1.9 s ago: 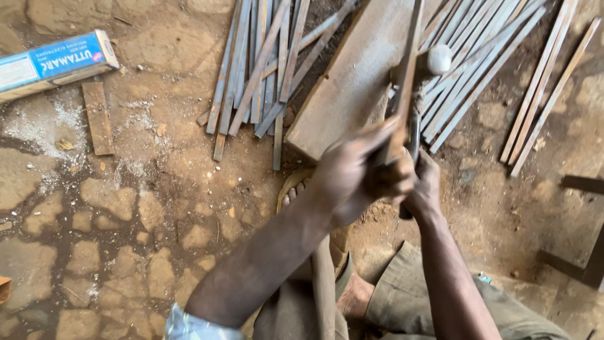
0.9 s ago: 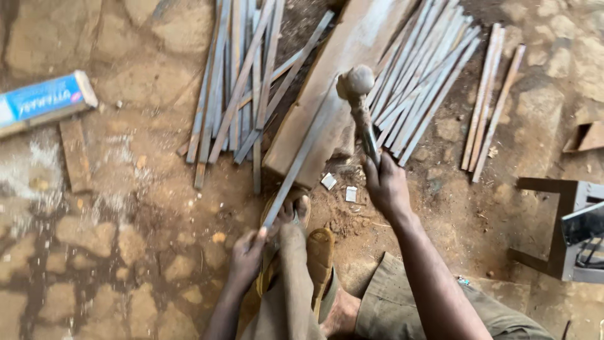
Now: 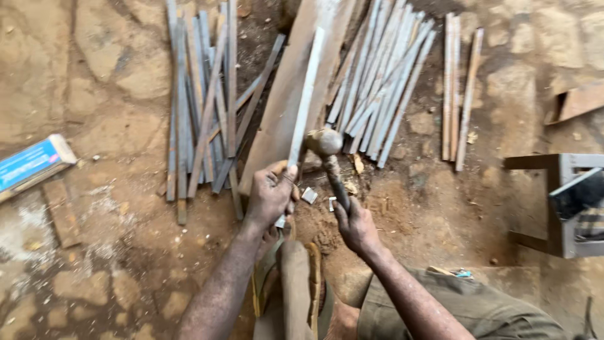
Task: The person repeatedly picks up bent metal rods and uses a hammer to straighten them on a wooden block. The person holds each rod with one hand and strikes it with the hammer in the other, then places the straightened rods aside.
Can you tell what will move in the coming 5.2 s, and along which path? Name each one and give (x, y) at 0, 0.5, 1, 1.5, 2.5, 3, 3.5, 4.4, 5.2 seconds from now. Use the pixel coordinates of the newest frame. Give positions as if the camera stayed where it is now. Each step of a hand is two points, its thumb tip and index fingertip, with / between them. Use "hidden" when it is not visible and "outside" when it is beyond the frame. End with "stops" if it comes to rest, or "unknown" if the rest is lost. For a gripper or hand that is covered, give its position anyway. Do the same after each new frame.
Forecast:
short sledge hammer: (333, 175) (330, 157) (326, 142) (341, 170) (340, 87) (347, 127) (324, 123) (348, 132) (354, 129)
flat metal rod: (304, 109) (315, 92) (317, 103) (293, 114) (288, 139) (298, 114) (305, 114) (303, 120) (298, 193)
left hand: (291, 171)/(297, 168) (311, 152)/(337, 120) (313, 156)/(334, 129) (270, 199)/(275, 197) (264, 209)/(274, 223) (292, 165)/(325, 177) (300, 149)/(338, 160) (293, 194)/(308, 190) (270, 266)/(269, 268)
right hand: (335, 203)/(342, 205) (338, 199)/(333, 193) (336, 202)/(337, 196) (342, 201)/(343, 208) (344, 125)/(346, 134) (342, 159)/(346, 154) (339, 155)/(340, 144) (350, 167)/(347, 171) (341, 164)/(349, 154)

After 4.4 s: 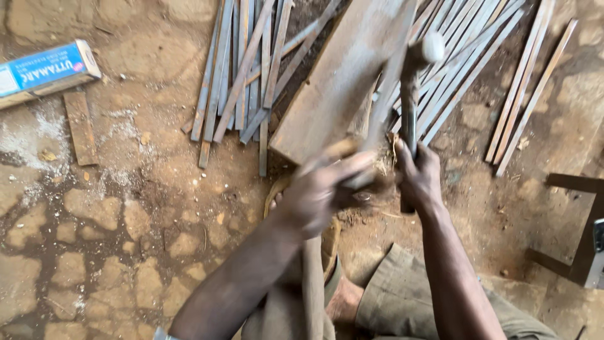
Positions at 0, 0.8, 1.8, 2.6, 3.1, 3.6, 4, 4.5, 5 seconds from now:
short sledge hammer: (410, 109) (417, 107) (381, 127) (375, 114) (375, 111) (376, 107) (385, 134) (399, 114) (368, 119)
flat metal rod: (389, 80) (296, 197) (272, 10) (429, 45) (411, 48) (399, 51) (289, 66) (293, 76) (289, 75)
left hand: (355, 161)/(370, 161) (287, 230)/(285, 231) (332, 106)/(327, 112) (396, 124)/(429, 114) (393, 117)/(420, 106) (385, 118)/(417, 101) (308, 159)/(324, 158) (303, 156)/(311, 176) (297, 157)/(306, 176)
right hand: (402, 147)/(396, 151) (393, 142)/(402, 133) (374, 164)/(377, 171) (374, 183)/(368, 176) (373, 178)/(374, 176) (371, 173)/(372, 170) (378, 173)/(378, 180) (379, 166)/(379, 168) (367, 162)/(369, 169)

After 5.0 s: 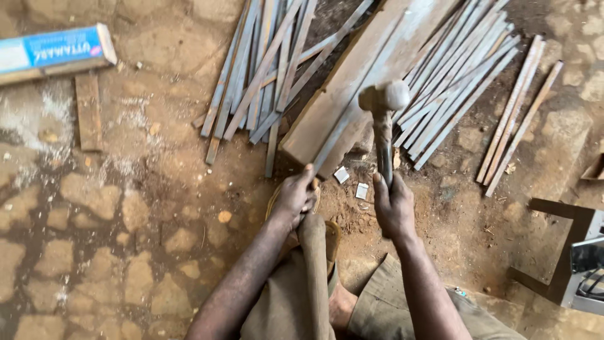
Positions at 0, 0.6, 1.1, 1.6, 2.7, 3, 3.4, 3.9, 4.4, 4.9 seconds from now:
short sledge hammer: (383, 137) (389, 137) (392, 126) (393, 162) (384, 268) (382, 268) hidden hidden hidden (381, 244)
flat metal rod: (357, 99) (429, 78) (439, 78) (355, 92) (288, 166) (267, 69) (255, 41) stops
flat metal rod: (458, 81) (458, 81) (458, 81) (458, 81) (458, 81) (458, 81) (435, 92) (408, 104) (383, 115) (412, 98)
left hand: (307, 166)/(314, 185) (413, 141)/(421, 165) (429, 134)/(444, 158) (302, 164)/(286, 164) (255, 194)/(265, 192) (228, 162)/(210, 144) (309, 164)/(308, 158) (362, 189)/(360, 180) (353, 190)/(357, 185) (420, 154)/(452, 146)
right hand: (378, 180)/(378, 187) (382, 201)/(381, 193) (377, 198)/(376, 194) (382, 210)/(381, 213) (374, 286)/(379, 292) (429, 171)/(429, 176) (369, 154)/(367, 144) (353, 185)/(352, 174) (369, 188)/(370, 175) (373, 277)/(390, 254)

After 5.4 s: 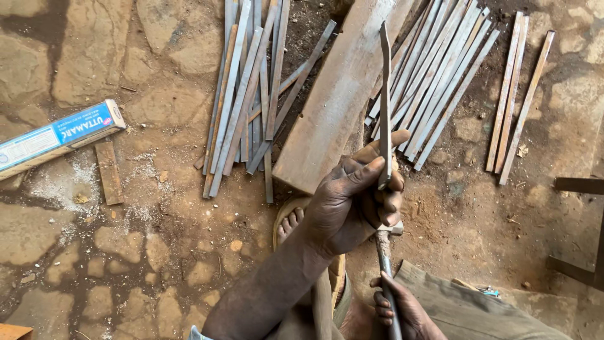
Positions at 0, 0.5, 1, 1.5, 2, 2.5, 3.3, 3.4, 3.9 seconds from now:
short sledge hammer: (384, 257) (392, 235) (378, 138) (425, 135) (375, 120) (381, 139) (419, 134) (392, 139) (357, 143)
flat metal rod: (386, 104) (348, 119) (335, 135) (333, 134) (332, 138) (330, 139) (319, 163) (319, 161) (316, 165)
left hand: (372, 158)/(405, 133) (306, 197)/(322, 202) (293, 218)/(301, 236) (299, 199)/(300, 208) (298, 203)/(297, 214) (296, 206)/(290, 219) (285, 233)/(277, 214) stops
right hand: (384, 274)/(374, 284) (390, 272)/(394, 278) (374, 172)/(371, 167) (411, 187)/(400, 184) (372, 154)/(370, 156) (372, 165)/(370, 170) (410, 180)/(398, 182) (385, 176)/(379, 169) (366, 168)/(368, 174)

